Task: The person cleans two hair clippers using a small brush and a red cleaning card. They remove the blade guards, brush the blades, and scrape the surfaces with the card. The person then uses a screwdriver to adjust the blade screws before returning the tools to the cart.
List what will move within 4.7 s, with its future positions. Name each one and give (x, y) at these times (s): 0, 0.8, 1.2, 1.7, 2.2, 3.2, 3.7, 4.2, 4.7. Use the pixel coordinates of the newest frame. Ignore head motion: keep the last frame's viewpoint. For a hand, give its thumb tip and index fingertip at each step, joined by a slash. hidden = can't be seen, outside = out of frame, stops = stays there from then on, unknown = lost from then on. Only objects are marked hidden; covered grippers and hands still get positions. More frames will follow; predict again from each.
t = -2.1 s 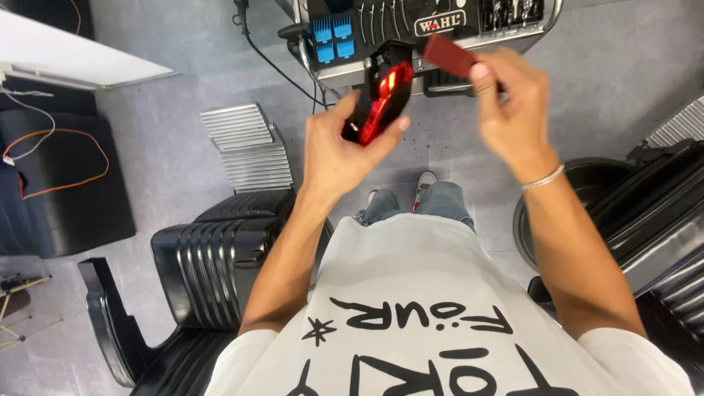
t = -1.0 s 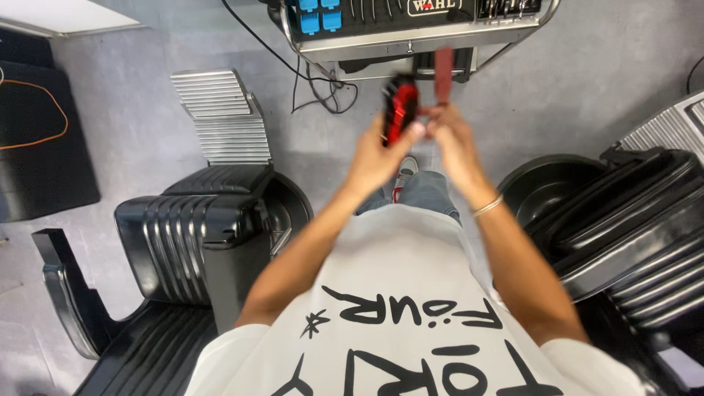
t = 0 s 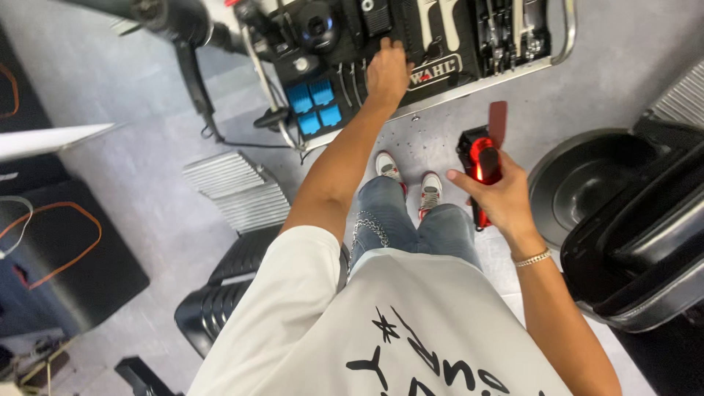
red hair clipper: (482, 171) (435, 156) (417, 173) (386, 163) hidden hidden (305, 37) stops
small red-brown brush: (497, 126) (451, 118) (423, 150) (384, 136) (444, 121) (440, 128) (436, 109) (437, 97) (409, 59)
black hair clipper with gold blade: (255, 22) (255, 22) (255, 22) (255, 22) (255, 22) (255, 22) (255, 22) (255, 31) (261, 134)
red blade guard: (232, 2) (232, 2) hidden hidden hidden hidden hidden hidden (236, 97)
black blade guard: hidden (417, 128) (386, 168) (348, 163) hidden hidden hidden hidden hidden
left hand: (408, 66)/(397, 51) (396, 148)/(404, 124) (390, 200)/(378, 165) (376, 208)/(363, 152) unknown
right hand: (449, 173)/(469, 160) (407, 199)/(428, 163) (389, 230)/(406, 192) (360, 216)/(372, 173) (429, 148)/(432, 150) (444, 160)/(440, 148) (437, 131)/(446, 115) (431, 113)/(448, 105) (415, 84)/(418, 70)

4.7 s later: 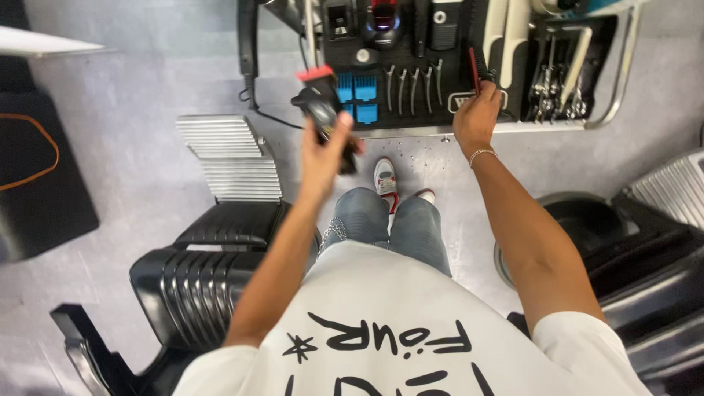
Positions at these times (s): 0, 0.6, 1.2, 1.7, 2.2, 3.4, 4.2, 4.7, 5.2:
small red-brown brush: (475, 73) (464, 120) (464, 120) (464, 120) (461, 74) (452, 76) (529, 323) (530, 324) (525, 369)
black hair clipper with gold blade: (329, 119) (460, 224) outside (601, 350) (606, 272) (403, 286) (454, 312) (451, 312) (445, 319)
red blade guard: (316, 75) (465, 199) outside (512, 104) (502, 75) (502, 75) hidden hidden hidden
left hand: (346, 115)/(338, 112) (449, 270)/(445, 227) outside (498, 110)/(503, 107) (497, 76)/(496, 88) (424, 323)/(416, 282) (472, 362)/(461, 331) (468, 361)/(455, 325) (461, 365)/(448, 331)
right hand: (473, 99)/(481, 86) (468, 255)/(468, 222) outside (645, 389)/(575, 364) (591, 298)/(601, 280) (450, 93)/(464, 91) (542, 336)/(552, 334) (547, 345)/(547, 341) (548, 389)/(559, 393)

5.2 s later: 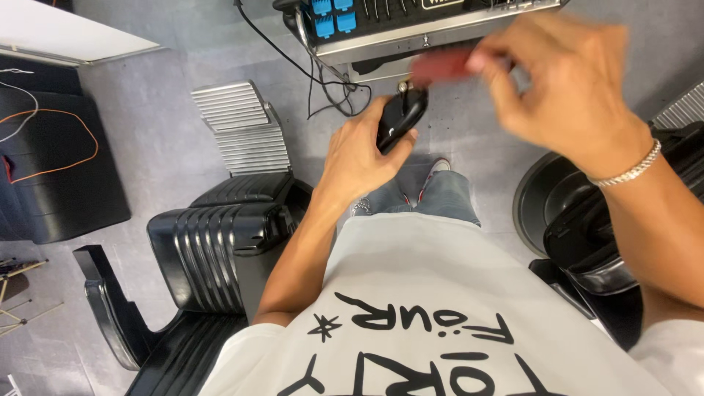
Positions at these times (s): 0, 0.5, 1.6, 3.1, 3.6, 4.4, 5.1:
small red-brown brush: (451, 65) (431, 95) (416, 89) (427, 68) (403, 62) (397, 152) (507, 41)
black hair clipper with gold blade: (400, 117) (402, 123) (400, 122) (375, 107) (377, 106) (393, 105) (394, 101)
left hand: (413, 134)/(399, 112) (380, 108)/(387, 124) (406, 135)/(389, 141) (368, 98)/(385, 90) (361, 95)/(377, 84) (330, 96)/(382, 69) (414, 118)/(373, 71)
right hand: (471, 64)/(483, 66) (466, 78)/(473, 77) (456, 63)/(470, 67) (452, 66)/(446, 85) (437, 81)/(425, 100) (447, 89)/(461, 99) (532, 17)/(520, 60)

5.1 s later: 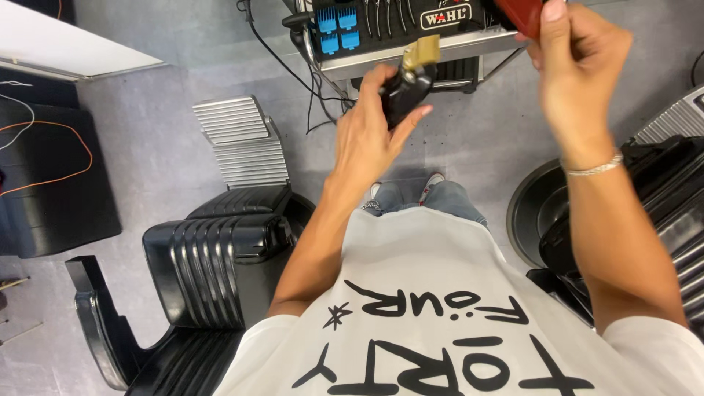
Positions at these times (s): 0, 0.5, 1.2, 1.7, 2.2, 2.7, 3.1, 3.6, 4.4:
small red-brown brush: (525, 15) (449, 113) (507, 18) outside outside outside outside hidden hidden
black hair clipper with gold blade: (407, 88) (392, 100) (384, 116) (406, 103) (414, 64) (408, 46) (401, 59) (420, 95) (413, 105)
small black screwdriver: hidden hidden hidden hidden hidden hidden outside (544, 73) (483, 115)
small blade screw: hidden hidden hidden (415, 91) (418, 42) (412, 27) (396, 39) (438, 95) (436, 103)
left hand: (425, 105)/(388, 58) (370, 93)/(389, 56) (400, 135)/(379, 98) (429, 119)/(402, 91) (415, 46)/(418, 45) (399, 26)/(414, 26) (375, 31)/(416, 49) (431, 85)/(422, 76) (441, 105)/(405, 70)
right hand: (536, 8)/(524, 51) (485, 72)/(506, 80) (523, 43)/(521, 43) (485, 6)/outside outside (433, 20)/(440, 11) outside (549, 76)/(543, 55) (475, 124)/(488, 143)

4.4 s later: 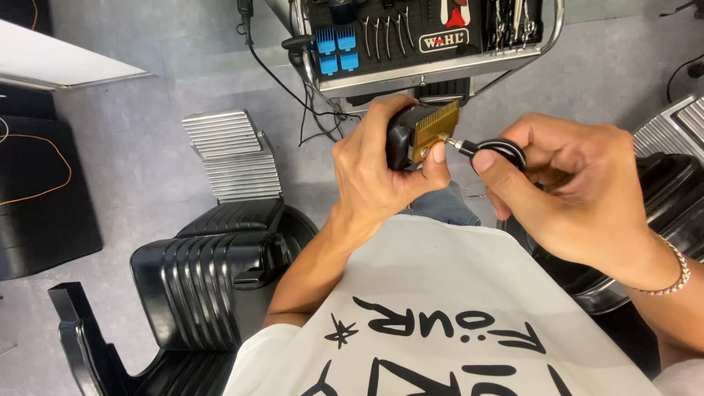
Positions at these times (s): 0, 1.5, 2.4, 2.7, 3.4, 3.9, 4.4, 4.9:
black hair clipper with gold blade: (418, 136) (437, 140) (424, 134) (427, 133) (413, 127) (418, 126) (414, 121) (412, 119)
small black screwdriver: (489, 152) (501, 139) (491, 145) (495, 141) (480, 138) (477, 130) (486, 132) (462, 124)
small blade screw: (442, 137) (461, 143) (449, 133) (454, 134) (437, 127) (442, 126) (440, 123) (435, 117)
left hand: (446, 138)/(410, 102) (457, 143)/(433, 113) (451, 134)/(415, 101) (448, 137)/(418, 100) (439, 129)/(404, 95) (435, 128)/(408, 94) (437, 124)/(408, 90) (436, 118)/(402, 88)
right hand: (482, 160)/(494, 179) (534, 155)/(516, 136) (479, 152)/(479, 174) (530, 147)/(504, 128) (476, 142)/(472, 164) (504, 135)/(488, 113) (482, 138)/(479, 156) (480, 142)/(471, 126)

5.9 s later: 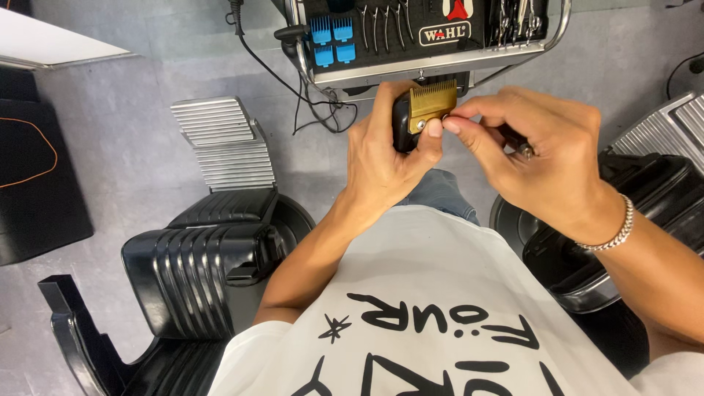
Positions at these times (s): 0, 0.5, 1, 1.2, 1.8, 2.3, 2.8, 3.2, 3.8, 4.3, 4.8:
black hair clipper with gold blade: (421, 116) (422, 118) (422, 120) (422, 119) (397, 115) (399, 118) (405, 104) (438, 107) (449, 131) stops
small black screwdriver: (515, 140) (517, 142) (526, 140) (525, 129) (526, 36) (494, 41) (474, 45) (528, 90) (499, 147) (492, 148) (499, 148)
small blade screw: (445, 119) (445, 125) (443, 127) (441, 127) (476, 36) (437, 60) hidden hidden hidden hidden hidden
left hand: (441, 121)/(417, 89) (440, 125)/(420, 99) (440, 125)/(422, 101) (437, 122)/(426, 102) (407, 99)/(408, 92) (402, 92)/(403, 103) (414, 86)/(410, 90) (451, 105)/(435, 86) (461, 142)/(441, 100) (462, 138)/(438, 100) (464, 140)/(439, 106)
right hand: (452, 122)/(464, 109) (456, 139)/(455, 117) (461, 139)/(455, 124) (459, 129)/(451, 115) (479, 38)/(482, 35) (433, 53)/(437, 50) (455, 42)/(458, 38) (532, 101)/(528, 75) (495, 158)/(501, 147) (490, 159)/(498, 147) (488, 159)/(494, 156)

